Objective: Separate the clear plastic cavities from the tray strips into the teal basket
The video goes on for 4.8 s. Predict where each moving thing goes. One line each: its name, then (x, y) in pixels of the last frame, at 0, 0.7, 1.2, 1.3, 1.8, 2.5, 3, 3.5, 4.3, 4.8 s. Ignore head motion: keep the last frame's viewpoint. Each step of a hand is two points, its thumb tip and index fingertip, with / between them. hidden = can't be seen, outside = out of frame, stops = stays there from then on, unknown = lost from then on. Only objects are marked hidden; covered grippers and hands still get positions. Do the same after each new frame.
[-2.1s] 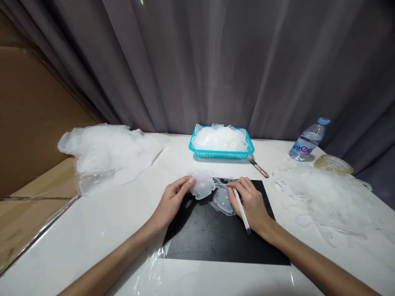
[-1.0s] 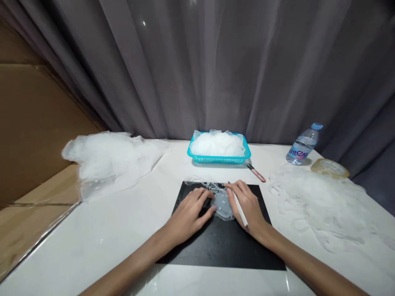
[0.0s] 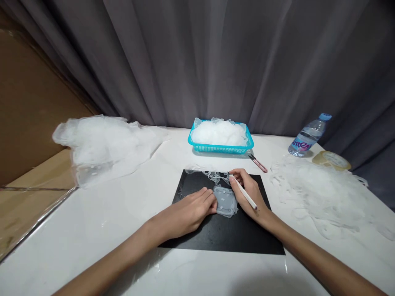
white craft knife: (243, 192) (247, 192) (240, 205) (239, 207) (238, 215) (238, 216) (238, 224) (242, 236) (237, 229) (233, 233)
clear plastic cavity: (225, 201) (223, 203) (213, 196) (212, 196) (212, 194) (211, 194) (212, 194) (212, 195) (208, 193) (207, 194)
left hand: (214, 208)/(212, 216) (215, 211)/(223, 189) (210, 203)/(214, 183) (209, 205)/(214, 182) (209, 213)/(206, 209) (210, 227)/(216, 211) (214, 226)/(215, 212) (214, 225)/(215, 213) (209, 205)/(202, 217) (211, 201)/(209, 209)
right hand: (232, 178)/(231, 176) (231, 179)/(228, 182) (221, 201)/(219, 200) (221, 204)/(218, 202) (221, 210)/(217, 211) (220, 211)/(216, 210) (220, 211)/(216, 211) (220, 212)/(216, 212) (218, 208)/(212, 207) (217, 208)/(210, 199)

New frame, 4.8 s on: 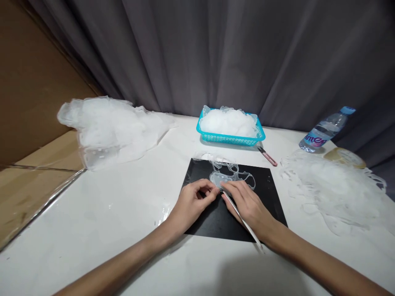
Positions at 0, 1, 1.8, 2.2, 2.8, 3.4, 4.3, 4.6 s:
white craft knife: (243, 222) (258, 202) (264, 216) (262, 221) (252, 216) (253, 218) (250, 208) (258, 209)
clear plastic cavity: (219, 182) (213, 190) (222, 196) (216, 196) (216, 198) (214, 197) stops
left hand: (221, 189)/(218, 197) (220, 196)/(220, 176) (214, 196)/(217, 196) (217, 198)/(220, 196) (216, 200)/(220, 199) (221, 199)/(223, 197) (217, 183)/(214, 185) (222, 194)/(213, 185)
right hand: (226, 197)/(220, 187) (232, 196)/(221, 192) (231, 198)/(223, 195) (231, 199)/(224, 194) (231, 195)/(222, 194) (229, 196)/(226, 195) (227, 198)/(227, 181) (237, 189)/(237, 185)

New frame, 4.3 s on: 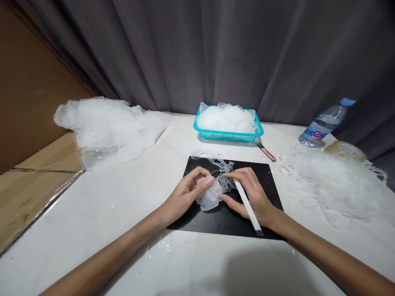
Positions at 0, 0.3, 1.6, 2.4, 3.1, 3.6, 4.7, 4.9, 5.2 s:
white craft knife: (247, 205) (255, 205) (255, 207) (249, 203) (253, 204) (252, 206) (256, 210) (252, 219) (255, 225)
clear plastic cavity: (209, 193) (209, 193) (211, 209) (208, 203) (209, 206) (213, 209) (212, 199) (213, 198) (214, 201)
tangle of thin plastic trimmings: (222, 170) (222, 170) (223, 174) (220, 169) (219, 171) (220, 171) (233, 170) (237, 171) (237, 171)
left hand: (214, 180)/(211, 183) (219, 191)/(210, 183) (224, 216)/(216, 201) (221, 201)/(216, 191) (223, 202)/(217, 203) (224, 200)/(220, 207) (217, 199)/(216, 199) (215, 203)/(216, 203) (216, 207)/(219, 210)
right hand: (224, 195)/(224, 178) (234, 186)/(234, 182) (236, 181)/(237, 189) (225, 195)/(219, 194) (222, 195)/(226, 200) (224, 194)/(228, 199) (234, 191)/(235, 185) (227, 200)/(228, 194) (232, 199)/(231, 198)

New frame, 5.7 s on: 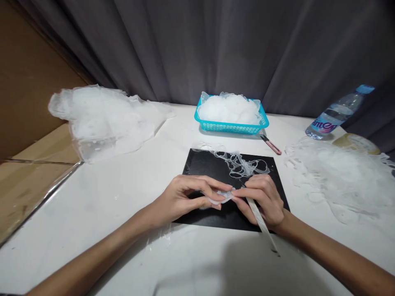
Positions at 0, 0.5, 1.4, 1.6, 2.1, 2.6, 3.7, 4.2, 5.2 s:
white craft knife: (260, 221) (262, 221) (254, 219) (255, 219) (252, 217) (252, 214) (252, 219) (254, 218) (258, 223)
clear plastic cavity: (221, 197) (223, 193) (220, 191) (220, 192) (222, 193) (226, 189) (221, 193) (221, 191) (227, 196)
left hand: (216, 204)/(224, 206) (217, 201)/(227, 197) (218, 196)/(223, 193) (216, 195)/(221, 194) (222, 196)/(222, 195) (221, 192)/(222, 192) (219, 195)/(217, 186) (218, 196)/(220, 191) (215, 195)/(223, 195)
right hand: (237, 194)/(236, 194) (239, 194)/(238, 194) (232, 190)/(230, 191) (231, 191)/(230, 190) (231, 191)/(228, 189) (230, 188)/(229, 185) (230, 190)/(228, 189) (232, 190)/(229, 189) (236, 198)/(232, 194)

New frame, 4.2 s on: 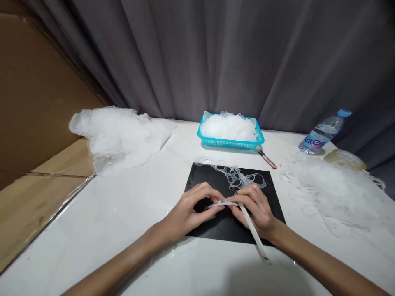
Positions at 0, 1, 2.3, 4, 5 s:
white craft knife: (252, 229) (256, 234) (256, 244) hidden (240, 200)
clear plastic cavity: (223, 204) (228, 208) (219, 217) hidden hidden
left hand: (220, 208)/(222, 203) (217, 207)/(224, 207) (218, 218)/(216, 219) (214, 123)/(213, 116) (126, 126)/(120, 126)
right hand: (232, 203)/(229, 202) (236, 210)/(232, 206) (231, 219)/(228, 211) unknown

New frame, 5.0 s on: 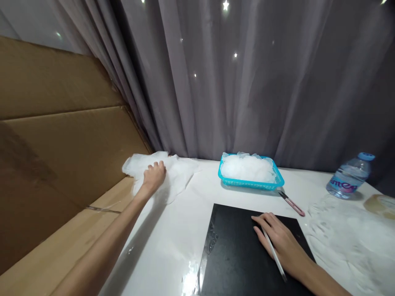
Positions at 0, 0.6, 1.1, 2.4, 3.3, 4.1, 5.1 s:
white craft knife: (273, 252) (276, 250) (289, 264) outside (333, 270) (351, 273) (285, 235)
clear plastic tray strip: (164, 176) (175, 171) (228, 244) (257, 259) (272, 266) (266, 259) (258, 264)
left hand: (168, 166)/(164, 166) (153, 155)/(160, 152) (214, 205)/(227, 197) (249, 223)/(248, 208) (251, 235)/(245, 200) (251, 274)/(271, 276) (249, 251)/(247, 221)
right hand: (259, 228)/(250, 219) (258, 228)/(252, 219) (259, 245)/(257, 225) outside (273, 233)/(271, 249) (285, 224)/(277, 235) (269, 215)/(267, 220)

